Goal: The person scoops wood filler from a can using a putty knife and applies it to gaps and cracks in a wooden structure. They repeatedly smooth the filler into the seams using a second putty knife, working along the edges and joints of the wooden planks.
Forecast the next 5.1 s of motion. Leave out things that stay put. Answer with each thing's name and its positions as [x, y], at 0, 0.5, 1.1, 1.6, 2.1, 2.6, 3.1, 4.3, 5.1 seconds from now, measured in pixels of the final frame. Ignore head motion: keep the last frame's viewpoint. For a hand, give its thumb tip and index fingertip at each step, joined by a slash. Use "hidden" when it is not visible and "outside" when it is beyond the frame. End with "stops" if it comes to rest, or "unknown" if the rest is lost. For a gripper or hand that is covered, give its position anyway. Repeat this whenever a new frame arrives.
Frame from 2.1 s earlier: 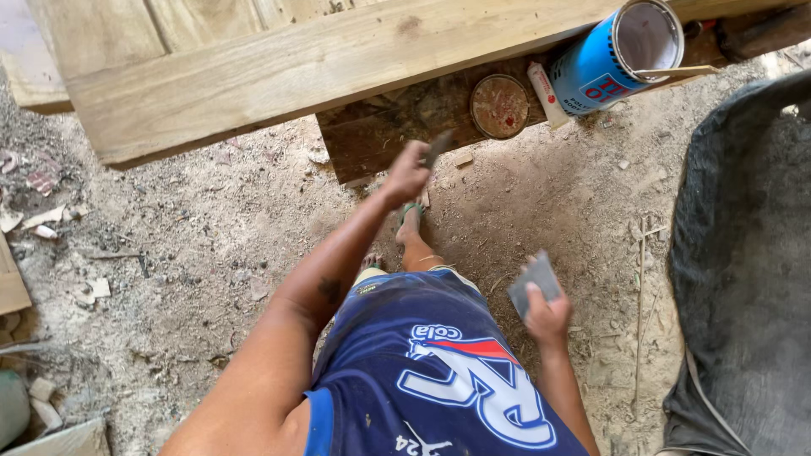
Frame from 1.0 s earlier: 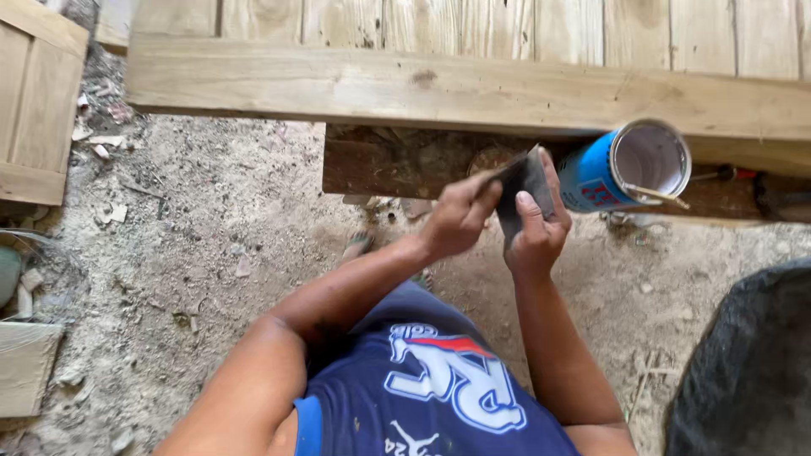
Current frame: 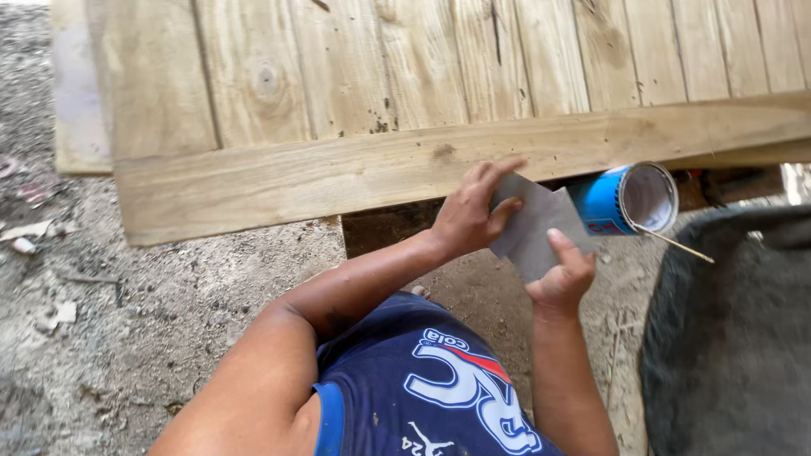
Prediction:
flat metal scraper blade: [514, 203] [525, 204] [504, 155] [473, 210] [554, 240] [555, 213] [493, 222] [650, 205] [684, 206]
flat metal scraper blade: [549, 236] [546, 216] [478, 235] [538, 239] [556, 274] [670, 290] [722, 257] outside outside
wooden stirring stick: [669, 242] [669, 242] [669, 242] [669, 242] [669, 242] [669, 242] [749, 216] outside outside
left hand: [515, 209]/[517, 171] [530, 224]/[547, 169] [498, 178]/[525, 144] [480, 169]/[507, 175] [571, 203]/[563, 209] [549, 186]/[559, 184] [480, 209]/[485, 197] [638, 181]/[644, 184] [675, 182]/[684, 184]
right hand: [558, 232]/[560, 202] [535, 215]/[534, 202] [483, 228]/[489, 203] [554, 243]/[564, 217] [575, 253]/[570, 251] [670, 260]/[667, 252] [736, 212]/[727, 208] outside outside

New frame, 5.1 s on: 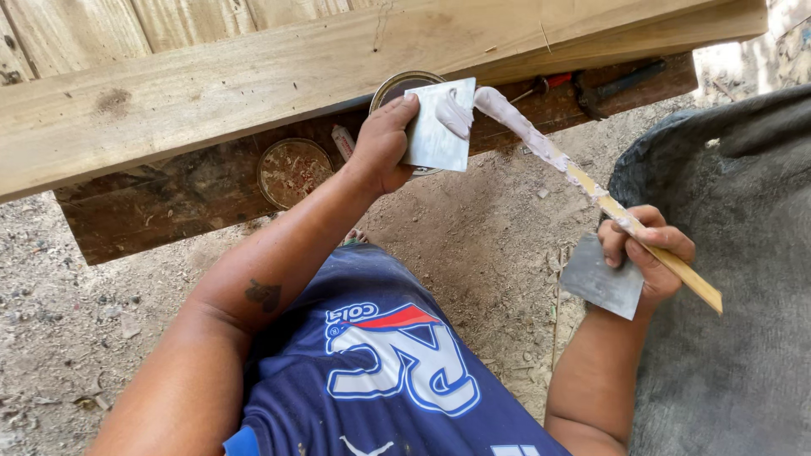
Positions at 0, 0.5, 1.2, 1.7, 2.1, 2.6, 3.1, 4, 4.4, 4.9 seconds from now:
flat metal scraper blade: [438, 125] [431, 132] [439, 147] [366, 123] [267, 142] [217, 189] [166, 163] [141, 185] [186, 186] [149, 183]
flat metal scraper blade: [603, 275] [557, 230] [589, 239] [529, 226] [417, 256] [259, 240] [223, 253] [410, 348] [407, 297] [386, 252]
wooden stirring stick: [598, 196] [547, 163] [588, 154] [535, 161] [475, 172] stops
left hand: [413, 94]/[435, 95] [401, 104]/[427, 102] [401, 113]/[429, 112] [322, 102]/[350, 95] [235, 119]/[270, 115] [184, 152]/[219, 157] [120, 139]/[161, 138] [101, 155]/[141, 151] [153, 153]/[195, 147] [104, 155]/[147, 150]
right hand: [637, 244]/[644, 235] [607, 176]/[595, 161] [658, 180]/[647, 160] [571, 170]/[564, 160] [441, 213]/[423, 221] [277, 233]/[284, 210] [229, 248]/[238, 226] [429, 371]/[423, 357] [413, 328]/[415, 309] [399, 263]/[409, 262]

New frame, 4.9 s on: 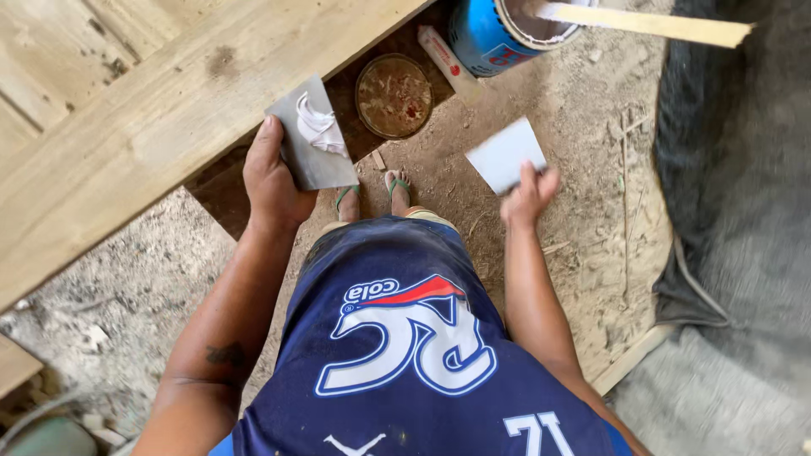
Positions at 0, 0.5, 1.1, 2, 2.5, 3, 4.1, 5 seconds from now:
flat metal scraper blade: [313, 136] [281, 186] [289, 171] [302, 156] [347, 123] [322, 130] [302, 102] [304, 101]
flat metal scraper blade: [507, 156] [458, 109] [447, 118] [434, 134] [381, 123] [383, 121] [359, 91] [359, 110]
left hand: [269, 117]/[301, 102] [245, 187]/[259, 168] [248, 172]/[267, 159] [277, 178]/[283, 154] [344, 160]/[334, 114] [321, 165]/[309, 122] [313, 151]/[291, 91] [291, 155]/[286, 84]
right hand: [526, 162]/[533, 160] [476, 86]/[465, 69] [450, 114]/[441, 116] [430, 131]/[423, 115] [405, 147]/[375, 119] [407, 140]/[380, 113] [375, 104]/[351, 79] [380, 138]/[345, 107]

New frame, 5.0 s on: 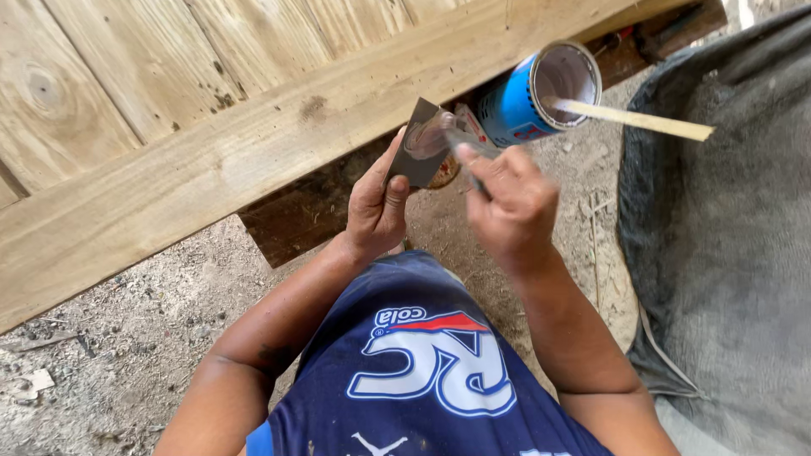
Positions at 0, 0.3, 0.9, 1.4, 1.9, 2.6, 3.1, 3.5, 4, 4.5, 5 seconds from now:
flat metal scraper blade: [421, 143] [423, 146] [422, 140] [403, 141] [402, 158] [382, 286] [249, 430] outside outside outside outside
flat metal scraper blade: [468, 152] [464, 161] [448, 157] [456, 153] [427, 202] [459, 297] [351, 410] outside outside outside outside
left hand: [405, 182]/[406, 130] [402, 187]/[401, 137] [401, 190]/[401, 136] [380, 179]/[373, 136] [382, 210]/[372, 158] [347, 323]/[353, 285] outside/[196, 442] outside outside outside outside
right hand: [475, 175]/[463, 148] [470, 182]/[462, 155] [455, 184]/[442, 158] [466, 171]/[450, 139] [439, 234]/[414, 213] [463, 307]/[449, 301] [337, 412]/[327, 416] outside outside outside outside

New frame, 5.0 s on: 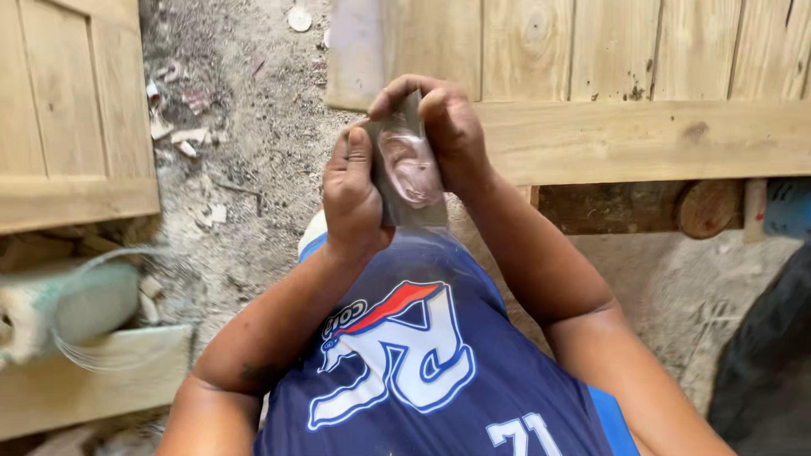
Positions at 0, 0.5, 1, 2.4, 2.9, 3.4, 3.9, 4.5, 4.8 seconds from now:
flat metal scraper blade: [405, 171] [423, 4] outside outside outside outside outside outside outside
flat metal scraper blade: [408, 111] [523, 89] [400, 51] [430, 109] [411, 122] [454, 120] [450, 104] [482, 105] [420, 106]
left hand: [353, 132]/[380, 122] outside outside outside outside outside outside outside outside
right hand: [443, 98]/[380, 108] [513, 93]/[529, 86] [379, 73]/[388, 45] [424, 119]/[417, 121] [382, 128]/[394, 128] [464, 123]/[455, 128] [461, 99]/[449, 100] [487, 111]/[482, 104] [425, 107]/[420, 118]

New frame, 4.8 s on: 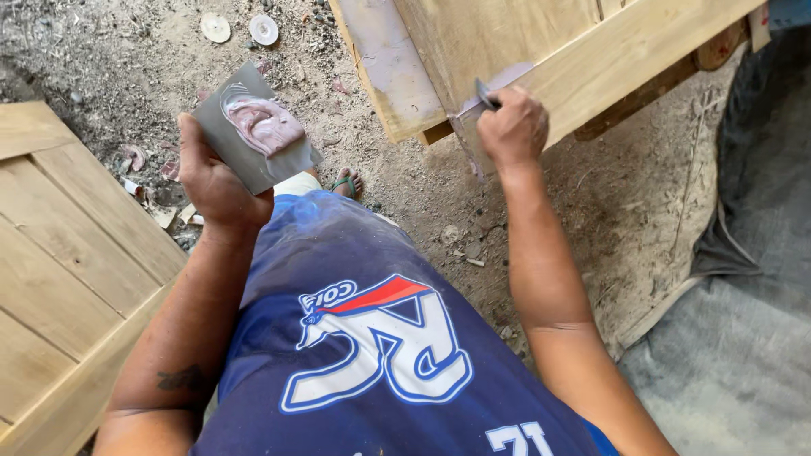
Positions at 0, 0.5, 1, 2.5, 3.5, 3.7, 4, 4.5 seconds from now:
flat metal scraper blade: [253, 128] outside outside outside outside outside outside outside
flat metal scraper blade: [485, 96] outside outside outside outside outside outside outside
left hand: [180, 116]/[224, 84] outside outside outside outside outside outside unknown
right hand: [494, 96]/[488, 107] [350, 29]/outside outside outside outside outside outside outside

